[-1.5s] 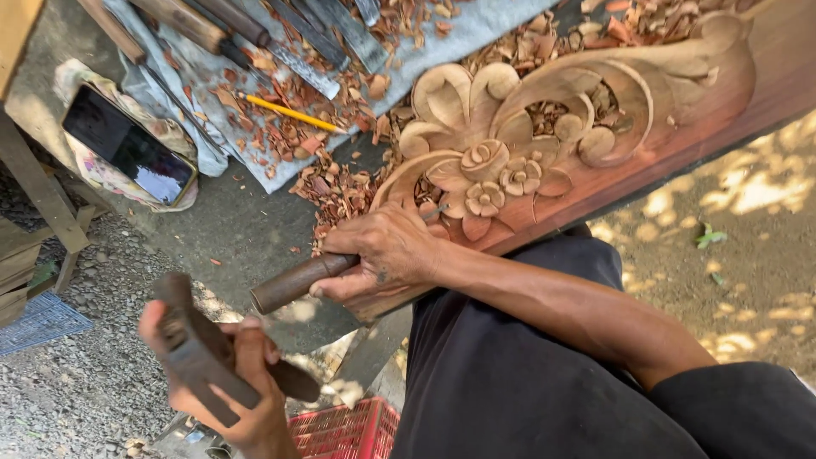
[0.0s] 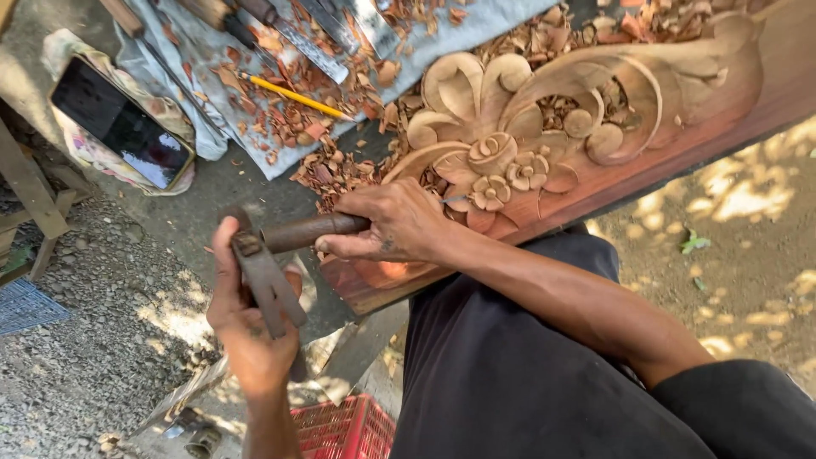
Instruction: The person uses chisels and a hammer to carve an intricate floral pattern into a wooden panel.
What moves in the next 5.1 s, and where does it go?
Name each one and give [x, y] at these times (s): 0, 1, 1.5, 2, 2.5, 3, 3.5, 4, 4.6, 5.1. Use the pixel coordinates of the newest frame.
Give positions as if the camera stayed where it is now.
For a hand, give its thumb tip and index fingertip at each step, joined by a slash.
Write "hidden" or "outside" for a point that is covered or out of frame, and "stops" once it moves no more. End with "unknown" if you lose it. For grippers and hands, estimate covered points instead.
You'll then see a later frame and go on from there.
claw hammer: [270, 291] [196, 337] [205, 330] [224, 318] [264, 312] [267, 305] [269, 308] [262, 384] [314, 426] hidden
narrow chisel with dark wooden handle: [347, 224] [346, 245] [349, 234] [341, 232] [343, 233] [343, 235] [351, 239] [410, 362] [420, 326] [423, 321]
left hand: [279, 273]/[215, 228] [255, 298]/[151, 262] [250, 291]/[172, 255] [272, 283]/[195, 245] [276, 293]/[200, 253] [263, 286]/[237, 258] [289, 289]/[238, 250] [290, 350]/[229, 325] [338, 385]/[277, 371] unknown
right hand: [328, 248]/[353, 224] [334, 279]/[343, 235] [336, 262]/[343, 231] [319, 257]/[349, 235] [321, 258]/[340, 231] [325, 259]/[347, 235] [329, 264]/[355, 242] [420, 411]/[423, 353] [433, 370]/[429, 315] [440, 359]/[437, 305]

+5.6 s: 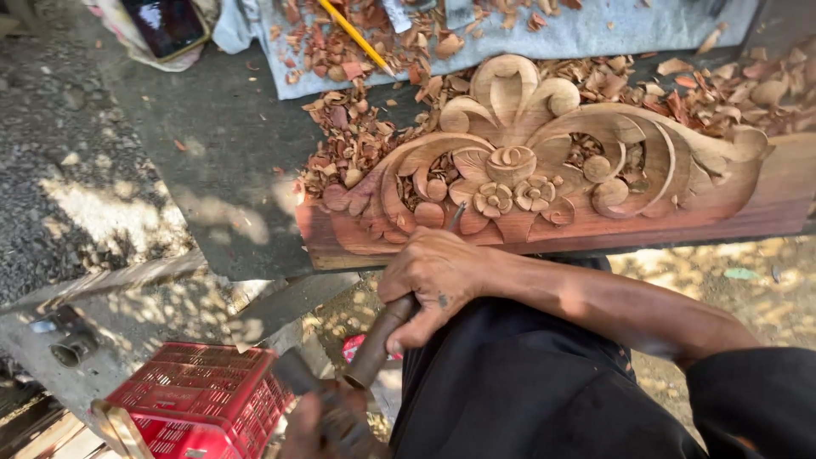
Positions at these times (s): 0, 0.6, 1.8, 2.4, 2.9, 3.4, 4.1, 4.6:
claw hammer: hidden [305, 346] [252, 372] [315, 380] [281, 348] [258, 309] [220, 232] [241, 235]
narrow chisel with dark wooden handle: [404, 306] [379, 266] [397, 293] [395, 281] [387, 267] [379, 245] [382, 212] [442, 159]
right hand: [398, 345]/[419, 299] [363, 302]/[392, 268] [391, 336]/[411, 289] [385, 320]/[409, 281] [365, 296]/[395, 263] [358, 269]/[381, 237] [348, 229]/[386, 207] [406, 180]/[436, 142]

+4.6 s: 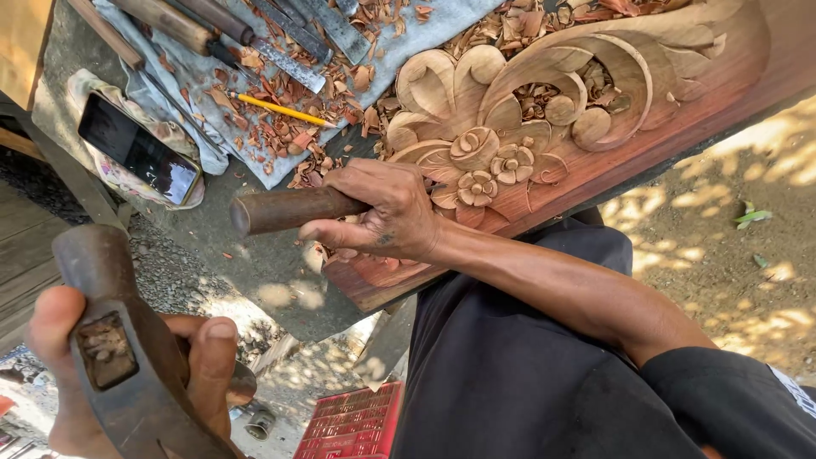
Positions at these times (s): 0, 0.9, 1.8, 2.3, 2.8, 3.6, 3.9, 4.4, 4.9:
claw hammer: [143, 370] [167, 227] [217, 270] [171, 342] [135, 378] [213, 268] [182, 307] [213, 308] [270, 336]
narrow chisel with dark wooden handle: [335, 201] [339, 168] [330, 206] [321, 228] [329, 210] [331, 200] [321, 216] [315, 227] [348, 368]
left hand: [212, 318]/[71, 288] [243, 206]/[190, 133] [256, 254]/[201, 197] [222, 298]/[133, 266] [216, 322]/[76, 296] [240, 248]/[173, 199] [237, 291]/[170, 228] [242, 298]/[190, 249] [288, 317]/[239, 291]
right hand: [309, 238]/[324, 190] [312, 189]/[332, 170] [291, 229]/[319, 207] [293, 264]/[325, 229] [305, 245]/[323, 200] [299, 220]/[320, 196] [291, 243]/[321, 218] [287, 255]/[325, 235] [333, 399]/[365, 349]

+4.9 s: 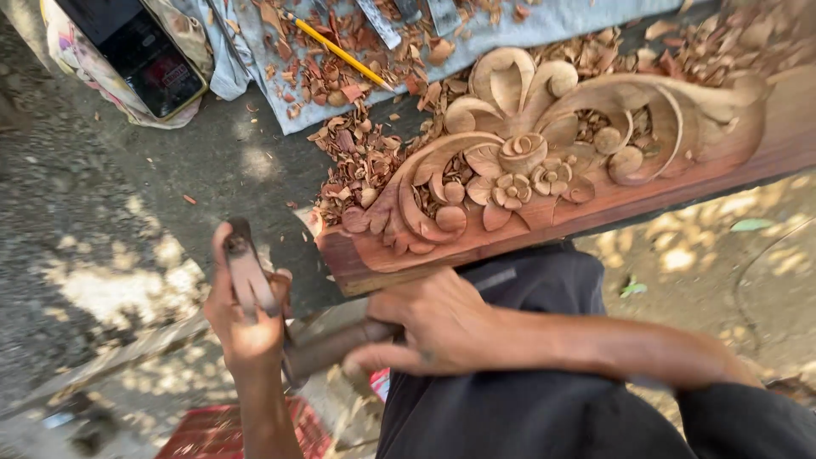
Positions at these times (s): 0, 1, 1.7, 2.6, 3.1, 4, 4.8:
claw hammer: [255, 287] [312, 338] [384, 435] [388, 443] [405, 438] [435, 428] [423, 436]
narrow chisel with dark wooden handle: [376, 330] [494, 276] [470, 347] [469, 336] [452, 338] [435, 321] [434, 313]
left hand: [283, 271]/[233, 225] [343, 340]/[284, 284] [419, 396]/[411, 407] [431, 410]/[426, 422] unknown
right hand: [359, 359]/[394, 315] [480, 308]/[483, 231] [492, 395]/[481, 330] [486, 379]/[482, 318] [468, 376]/[471, 319] [444, 360]/[451, 309] [436, 347]/[442, 302]

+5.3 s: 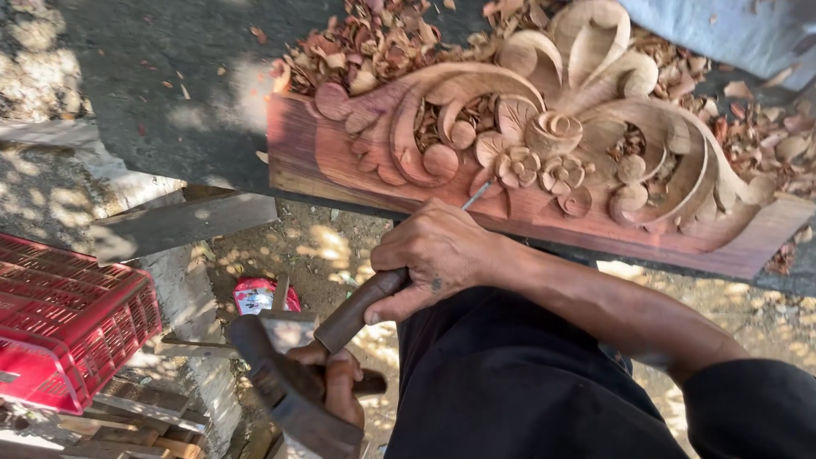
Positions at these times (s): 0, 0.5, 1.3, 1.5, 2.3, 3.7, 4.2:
claw hammer: [296, 389] [304, 373] [253, 401] [254, 399] [243, 410] [317, 389] [323, 389]
narrow chisel with dark wooden handle: [388, 280] [387, 274] [383, 308] [387, 297] [385, 289] [387, 292] [393, 293]
left hand: [348, 350]/[329, 348] [347, 340]/[342, 345] [305, 371]/[293, 367] [308, 372]/[301, 362] [314, 379]/[306, 375] [329, 386]/[305, 370] [354, 368]/[344, 371]
right hand: [376, 321]/[406, 276] [372, 313]/[407, 269] [375, 362]/[409, 304] [371, 347]/[405, 295] [371, 334]/[404, 289] [375, 333]/[401, 292] [382, 333]/[410, 287]

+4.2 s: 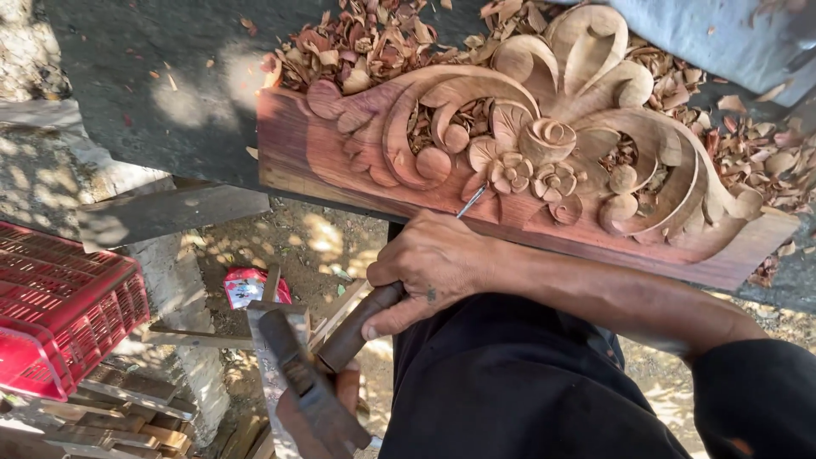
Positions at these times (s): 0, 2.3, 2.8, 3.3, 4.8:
claw hammer: [315, 389] hidden hidden [198, 403] [311, 349]
narrow chisel with dark wooden handle: [385, 295] [459, 243] [470, 226] [461, 226] [409, 261]
right hand: [373, 335]/[403, 289] [446, 293]/[442, 234] [461, 274]/[461, 218] [455, 273]/[453, 218] [394, 299]/[421, 264]

